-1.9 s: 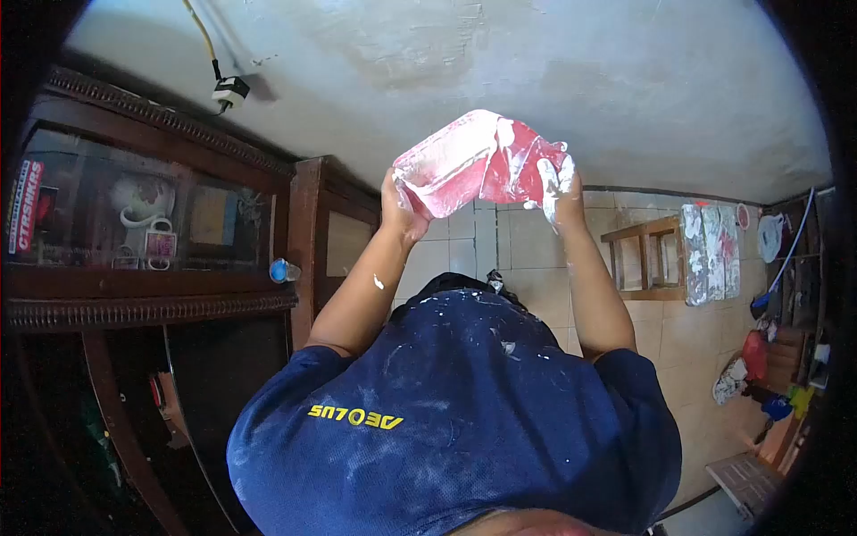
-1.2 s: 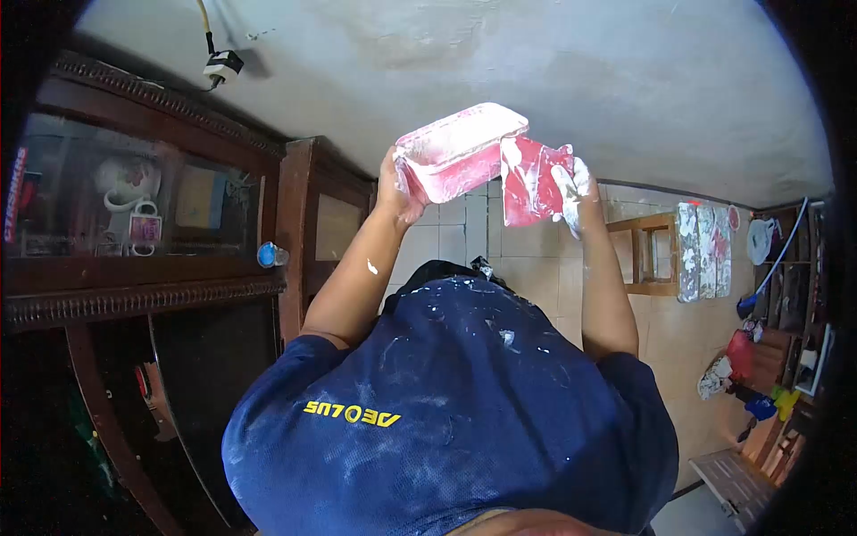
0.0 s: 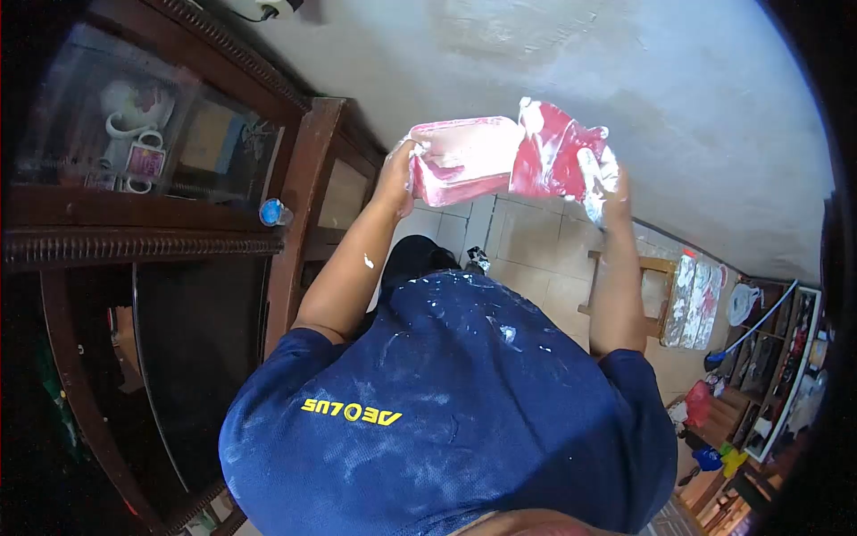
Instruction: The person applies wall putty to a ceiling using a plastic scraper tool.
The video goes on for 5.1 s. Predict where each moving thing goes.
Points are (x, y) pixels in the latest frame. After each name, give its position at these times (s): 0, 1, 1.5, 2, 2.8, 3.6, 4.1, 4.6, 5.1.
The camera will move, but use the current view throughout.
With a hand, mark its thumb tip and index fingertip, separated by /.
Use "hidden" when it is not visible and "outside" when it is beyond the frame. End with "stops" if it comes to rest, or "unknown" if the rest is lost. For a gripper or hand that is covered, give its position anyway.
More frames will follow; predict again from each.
pink plastic putty tub: (463, 158) (445, 138) (472, 156) (494, 174) (451, 125) (433, 109) (405, 97) (403, 88) (432, 94)
red plastic scraper: (553, 153) (499, 161) (570, 190) (520, 227) (531, 120) (498, 79) outside outside outside
left hand: (419, 139)/(434, 133) (405, 145)/(410, 121) (422, 154)/(429, 129) (469, 166)/(473, 141) (404, 113)/(422, 103) (382, 99)/(398, 90) (354, 90)/(372, 76) (351, 88)/(369, 74) (377, 88)/(394, 78)
right hand: (586, 164)/(584, 137) (524, 158)/(520, 157) (593, 186)/(592, 182) (528, 211)/(531, 216) (582, 119)/(557, 124) (528, 94)/(509, 77) outside outside outside

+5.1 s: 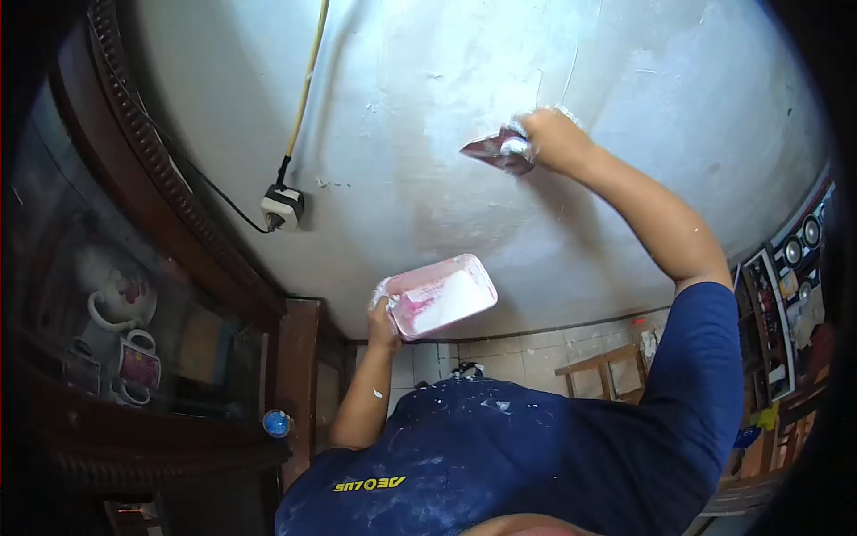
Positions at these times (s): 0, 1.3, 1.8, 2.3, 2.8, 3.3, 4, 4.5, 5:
pink plastic putty tub: (439, 296) (442, 305) (440, 303) (442, 300) (413, 316) (426, 310) (422, 313) (422, 312) (413, 321)
red plastic scraper: (501, 150) (516, 177) (506, 234) (521, 217) (534, 203) (501, 260) (498, 257) (551, 106) (501, 252)
left hand: (388, 296)/(400, 283) (391, 303)/(403, 291) (391, 302)/(405, 291) (390, 301)/(403, 290) (370, 321)/(381, 310) (381, 307)/(398, 299) (379, 312)/(393, 302) (375, 313)/(389, 306) (371, 321)/(383, 310)
right hand: (519, 147)/(523, 132) (531, 170)/(531, 159) (530, 217)/(530, 206) (559, 40)/(561, 39) (550, 212)/(547, 210) (515, 262)/(516, 262) (513, 261)/(511, 261) (571, 121)/(565, 120) (521, 256)/(515, 254)

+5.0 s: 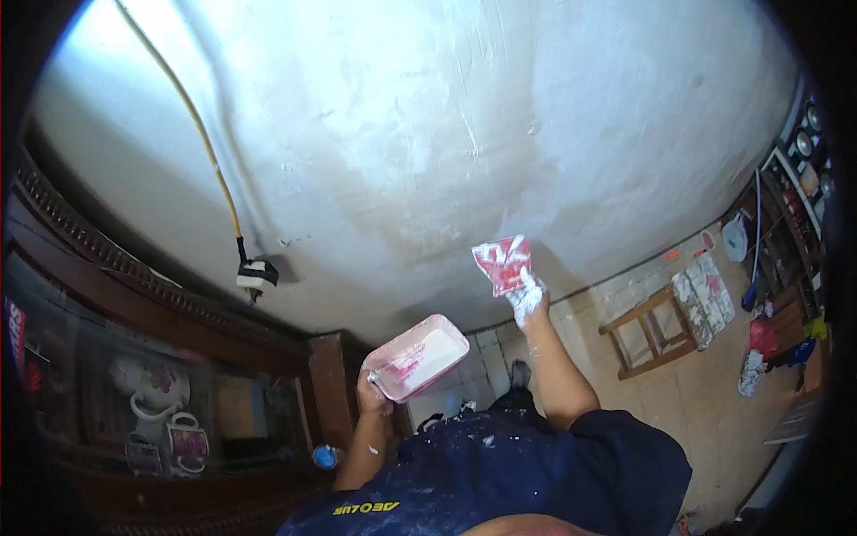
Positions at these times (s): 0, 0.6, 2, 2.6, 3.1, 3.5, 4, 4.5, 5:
pink plastic putty tub: (416, 358) (415, 347) (414, 354) (420, 353) (421, 352) (418, 355) (470, 312) (585, 271) (641, 258)
red plastic scraper: (503, 263) (494, 43) (465, 261) (504, 151) (478, 3) (474, 248) (509, 333) (640, 262) (668, 252)
left hand: (371, 366)/(384, 351) (366, 358)/(380, 344) (365, 360)/(378, 347) (372, 359)/(386, 345) (374, 360)/(387, 347) (375, 363)/(386, 347) (431, 326)/(436, 311) (552, 287)/(551, 270) (618, 263)/(613, 249)
right hand: (527, 264)/(522, 261) (520, 65)/(515, 64) (490, 253)/(491, 251) (515, 164)/(512, 169) (520, 26)/(498, 41) (498, 252)/(491, 258) (533, 324)/(529, 332) (665, 247)/(655, 249) (692, 266)/(684, 251)

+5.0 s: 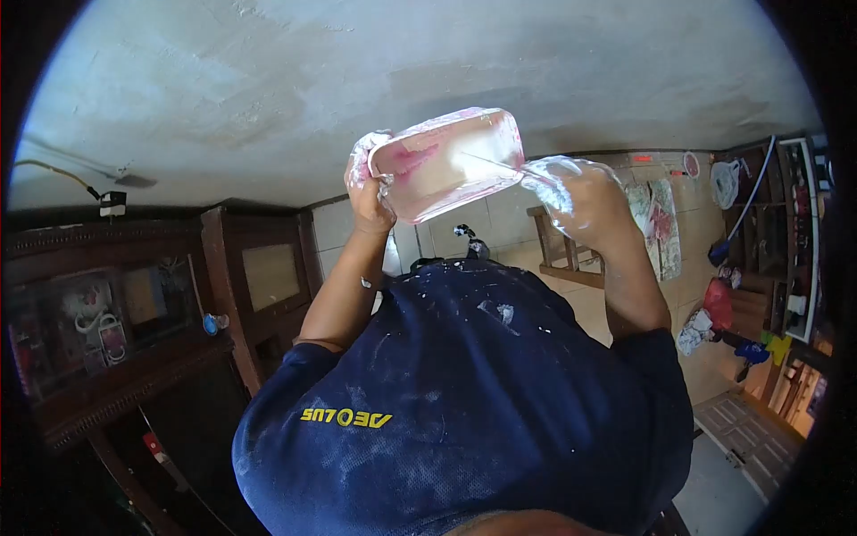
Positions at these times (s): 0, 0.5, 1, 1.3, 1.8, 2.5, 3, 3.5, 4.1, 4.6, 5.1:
pink plastic putty tub: (447, 163) (443, 167) (444, 173) (429, 166) (324, 159) (133, 217) (109, 251) (112, 266) (115, 269) (111, 258) (68, 207)
red plastic scraper: (502, 165) (469, 168) (463, 208) (448, 196) (330, 216) (82, 162) (56, 288) (101, 284) (107, 283) (109, 191) hidden
left hand: (384, 169)/(391, 144) (393, 176)/(391, 161) (381, 187)/(384, 161) (375, 183)/(368, 165) (257, 188)/(270, 164) (115, 241)/(121, 215) (103, 262)/(97, 233) (111, 275)/(101, 252) (112, 275)/(108, 264) (105, 262)/(102, 252) (62, 218)/(62, 206)
right hand: (549, 204)/(542, 173) (520, 197)/(507, 172) (512, 220)/(490, 200) (515, 211)/(471, 187) (393, 203)/(359, 189) (88, 192)/(90, 171) (44, 300)/(42, 290) (98, 294)/(90, 283) (99, 288)/(97, 275) (87, 191)/(104, 174) unknown

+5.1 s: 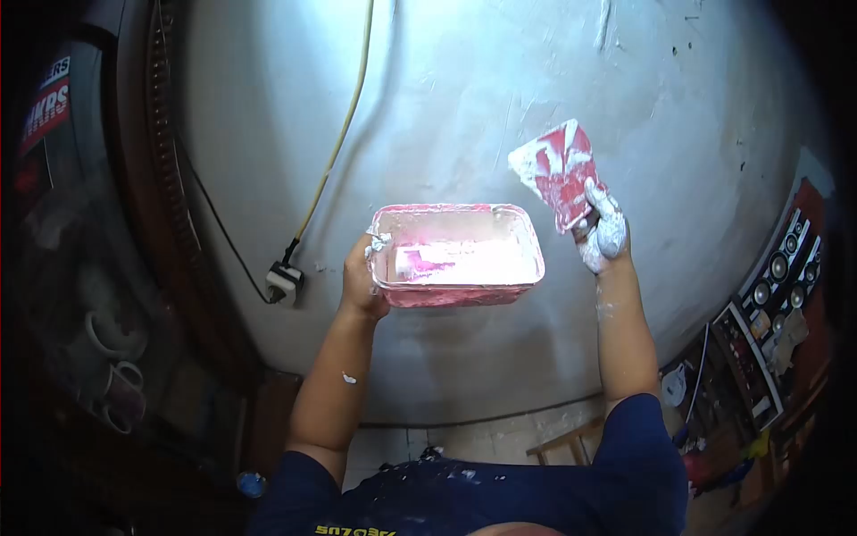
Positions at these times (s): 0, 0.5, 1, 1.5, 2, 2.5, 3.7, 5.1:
pink plastic putty tub: (457, 255) (469, 237) (458, 274) (461, 272) (459, 276) (459, 280) (457, 290) (457, 294)
red plastic scraper: (558, 170) (525, 61) (492, 102) (504, 107) (526, 41) (511, 42) outside (518, 16)
left hand: (373, 239)/(398, 234) (396, 223)/(418, 216) (411, 269)/(416, 261) (411, 269)/(419, 256) (404, 268)/(417, 257) (412, 273)/(415, 262) (400, 286)/(412, 274) (400, 288)/(408, 275)
right hand: (588, 180)/(583, 175) (547, 57)/(547, 56) (534, 111)/(516, 97) (532, 109)/(534, 89) (529, 22)/(530, 10) (515, 30)/(517, 23) outside (540, 13)/(534, 7)

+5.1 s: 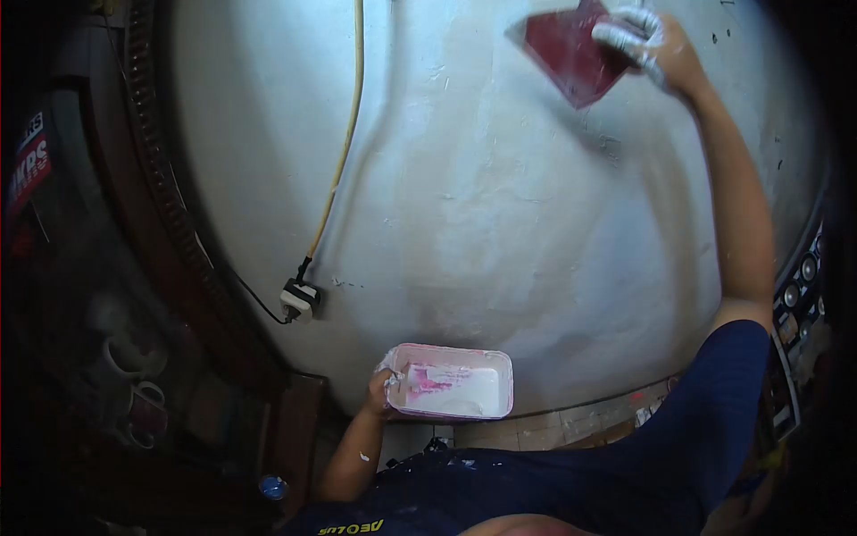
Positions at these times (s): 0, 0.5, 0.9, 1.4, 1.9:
red plastic scraper: (572, 52) (631, 31) (527, 207) (524, 186) hidden
right hand: (607, 51)/(598, 37) outside (556, 195)/(555, 177) (554, 171)/(549, 158) unknown

